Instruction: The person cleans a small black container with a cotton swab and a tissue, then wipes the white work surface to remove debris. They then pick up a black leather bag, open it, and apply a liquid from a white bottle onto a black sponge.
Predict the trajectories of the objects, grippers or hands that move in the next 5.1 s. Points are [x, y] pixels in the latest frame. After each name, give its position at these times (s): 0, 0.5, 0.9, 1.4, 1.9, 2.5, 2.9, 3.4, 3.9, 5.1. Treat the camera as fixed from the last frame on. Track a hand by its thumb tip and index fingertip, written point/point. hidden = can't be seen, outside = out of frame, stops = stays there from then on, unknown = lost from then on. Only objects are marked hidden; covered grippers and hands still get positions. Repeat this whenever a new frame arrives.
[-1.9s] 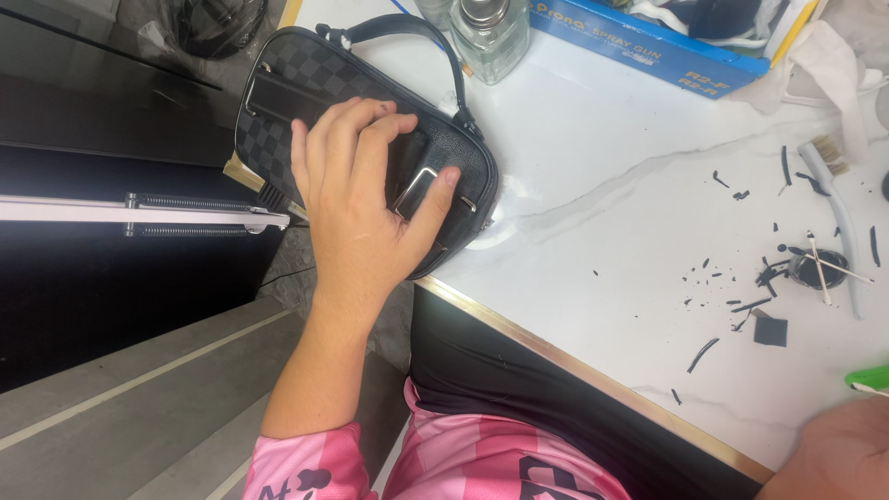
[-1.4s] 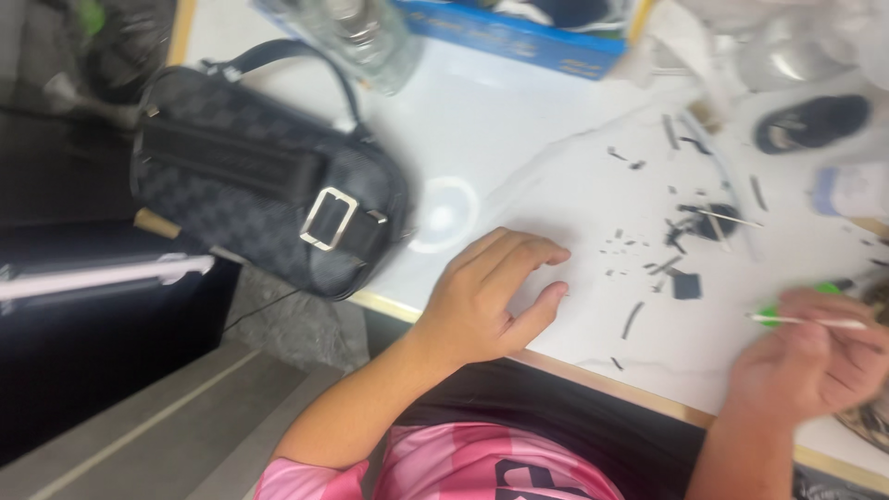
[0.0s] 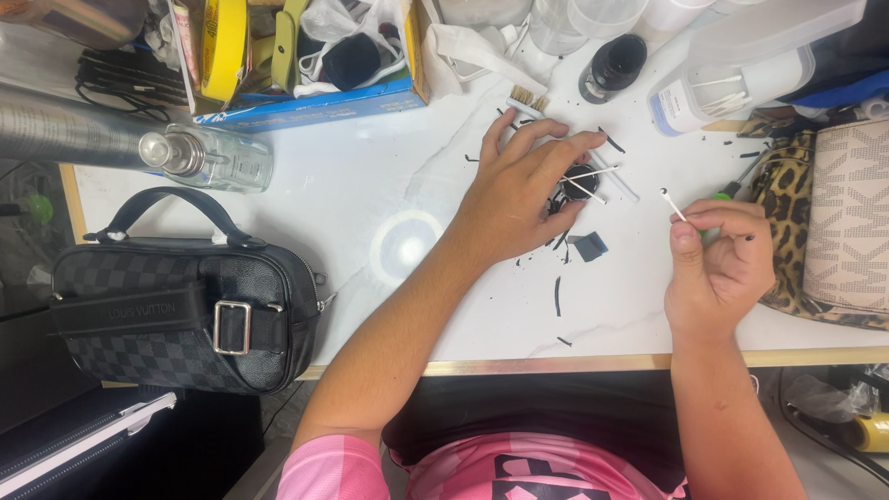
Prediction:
small white cap with black paint: [579, 182] [533, 181] [491, 163] [461, 155] [455, 159] [457, 161] [461, 157] stops
black-stained cotton swab: [675, 207] [649, 189] [595, 148] [562, 137] [536, 149] [484, 141] [470, 140] [470, 147] [470, 152] [480, 158]
black-stained cotton swab: [583, 189] [534, 191] [494, 171] [468, 161] [461, 166] [465, 174] [471, 173] [471, 172] [471, 175] [478, 163]
black-stained cotton swab: [592, 174] [544, 176] [500, 155] [471, 143] [466, 151] [469, 151] [470, 150] [472, 155] [472, 158] [479, 161]
left hand: [581, 208]/[600, 138] [533, 206]/[551, 145] [493, 187]/[495, 131] [466, 177]/[455, 132] [461, 181]/[454, 132] [451, 174]/[451, 166] [459, 175]/[461, 170] [462, 172]/[456, 166] [457, 178]/[455, 172] [465, 163]/[462, 144]
right hand: [677, 222]/[692, 227] [653, 211]/[665, 219] [609, 172]/[618, 176] [580, 158]/[589, 165] [552, 168]/[562, 174] [504, 151]/[513, 151] [490, 149]/[496, 147] [489, 157]/[495, 151] [490, 160]/[496, 157] [486, 174]/[485, 158]

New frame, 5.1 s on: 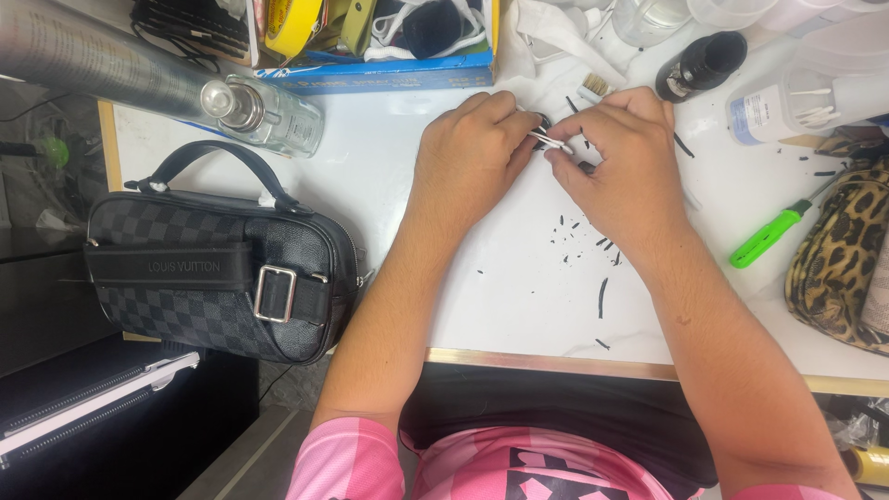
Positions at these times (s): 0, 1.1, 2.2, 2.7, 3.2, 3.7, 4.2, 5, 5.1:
black-stained cotton swab: [549, 139] [577, 137] [585, 135] [583, 136] [600, 133] [615, 122] [626, 126] [663, 134] [651, 133]
black-stained cotton swab: [547, 144] [574, 140] [582, 138] [580, 139] [597, 136] [610, 125] [621, 130] [653, 137] [642, 135]
black-stained cotton swab: [549, 142] [576, 138] [583, 137] [581, 138] [598, 134] [612, 124] [623, 128] [658, 136] [647, 135]
left hand: [533, 143]/[535, 122] [530, 144]/[524, 101] [530, 155]/[520, 115] [532, 159]/[522, 114] [542, 78]/[516, 72] [476, 164]/[460, 157] unknown
right hand: [553, 156]/[556, 139] [604, 162]/[609, 158] [617, 162]/[617, 158] [614, 165]/[615, 162] [623, 153]/[631, 156] [637, 147]/[647, 149] [645, 156]/[658, 156] [666, 170]/[691, 166] [658, 169]/[681, 166]

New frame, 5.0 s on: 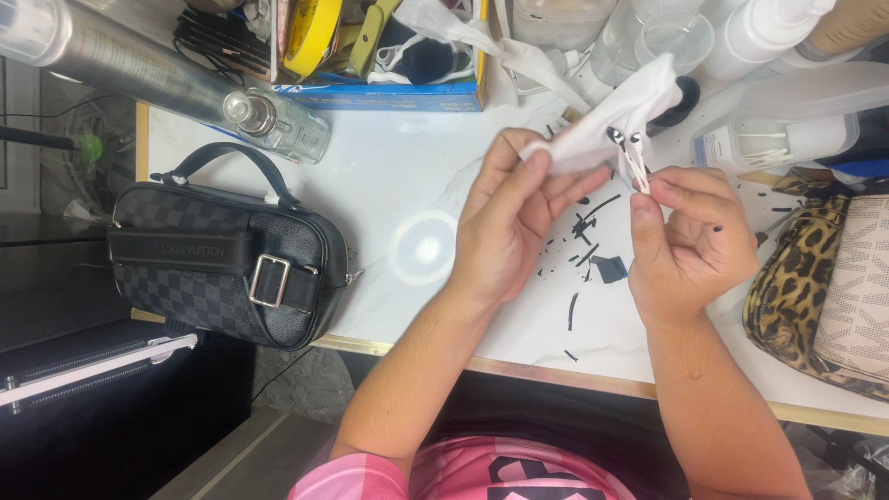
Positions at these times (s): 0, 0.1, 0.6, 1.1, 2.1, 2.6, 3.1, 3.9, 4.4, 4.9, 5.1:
small white cap with black paint: [516, 153] [516, 153] [516, 153] [516, 153] [516, 153] [513, 151] [661, 182] [744, 182] [715, 190] [552, 185] [529, 191]
small black paint bottle: [679, 103] [679, 103] [679, 103] [679, 103] [679, 103] [679, 103] [679, 103] [685, 100] [621, 160] [540, 201] [536, 203]
white tissue: [611, 122] [610, 129] [585, 151] [555, 207] [479, 165] [454, 156] [488, 176] [661, 106] [589, 169] [520, 206] [519, 209]
black-stained cotton swab: [638, 162] [628, 161] [584, 206] hidden hidden hidden hidden hidden hidden hidden hidden
left hand: [536, 153]/[547, 152] [553, 170]/[556, 176] [574, 182]/[538, 161] [546, 218]/[538, 178] [477, 179]/[446, 144] [453, 163]/[422, 133] [490, 184]/[481, 143] [677, 137]/[646, 83] [618, 190]/[596, 140] [548, 227]/[535, 177] [551, 232]/[535, 179]
right hand: [639, 194]/[660, 192] [633, 193]/[652, 192] [607, 208]/[617, 196] [575, 229]/[577, 206] [573, 199]/[586, 164] [518, 176]/[536, 116] [654, 209]/[723, 175] [704, 204]/[796, 192] [682, 220]/[753, 196] [572, 213]/[582, 179] [564, 215]/[554, 183]

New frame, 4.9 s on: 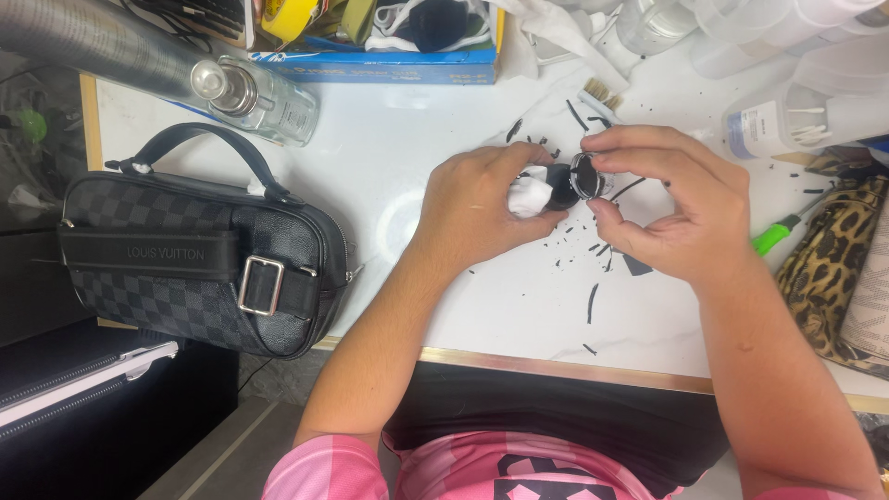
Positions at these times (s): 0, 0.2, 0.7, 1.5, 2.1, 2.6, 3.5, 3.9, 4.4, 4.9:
small white cap with black paint: [588, 176] [571, 184] [558, 186] [558, 190] [565, 186] [566, 188] [579, 185] [579, 185] [573, 184] [558, 187]
right hand: [591, 199]/[607, 163] [582, 202]/[574, 167] [572, 203]/[574, 171] [573, 204]/[575, 174] [581, 201]/[587, 163] [577, 201]/[586, 166] [592, 198]/[610, 166] [593, 197]/[608, 164] [584, 197]/[600, 167] [576, 197]/[581, 169]

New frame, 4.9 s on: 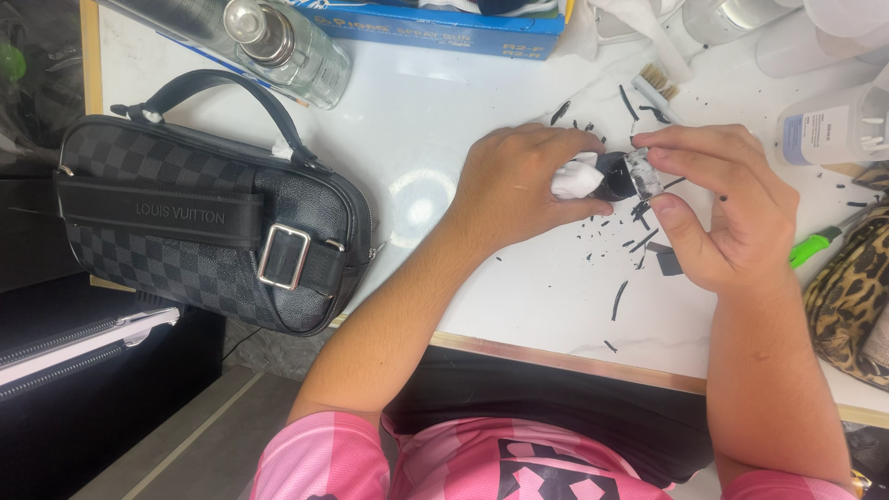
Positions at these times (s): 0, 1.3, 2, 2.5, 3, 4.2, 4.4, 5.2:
small white cap with black paint: [643, 174] [678, 175] [655, 171] [670, 171] [674, 165] [651, 169] stops
right hand: [650, 187]/[662, 156] [680, 190]/[704, 155] [655, 185]/[671, 154] [668, 183]/[690, 148] [671, 186]/[702, 145] [649, 182]/[676, 149] [642, 182]/[673, 150] [653, 193]/[656, 161]

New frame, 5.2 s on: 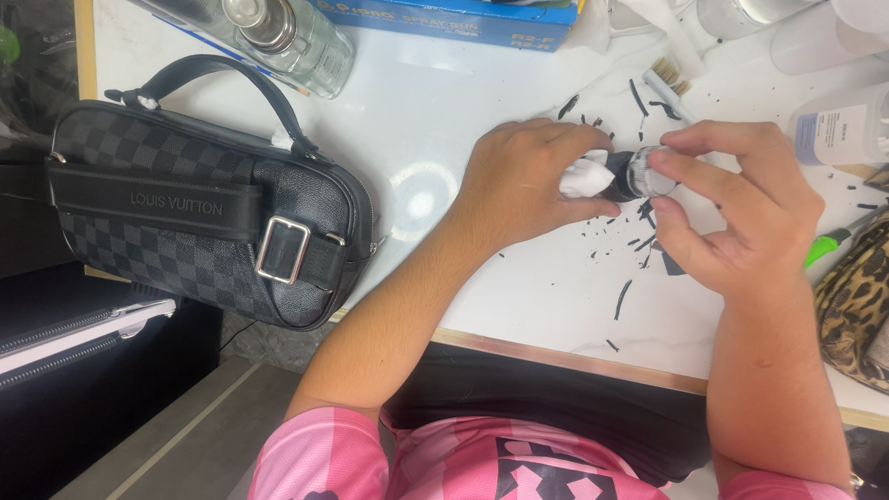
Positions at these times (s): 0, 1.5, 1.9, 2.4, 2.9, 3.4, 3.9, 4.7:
small white cap with black paint: [651, 171] [632, 180] [633, 180] [634, 177] [634, 176] [638, 173] [629, 168] [626, 161]
left hand: [615, 216]/[602, 151] [607, 213]/[599, 147] [609, 212]/[602, 144] [605, 212]/[602, 144] [604, 209]/[603, 142] [609, 208]/[606, 139] [600, 205]/[594, 137] [596, 196]/[591, 126]
right hand: [659, 191]/[663, 159] [617, 204]/[653, 187] [630, 207]/[656, 192] [619, 200]/[661, 193] [622, 199]/[665, 191] [622, 196]/[657, 187] [608, 191]/[646, 187] [597, 184]/[635, 174]

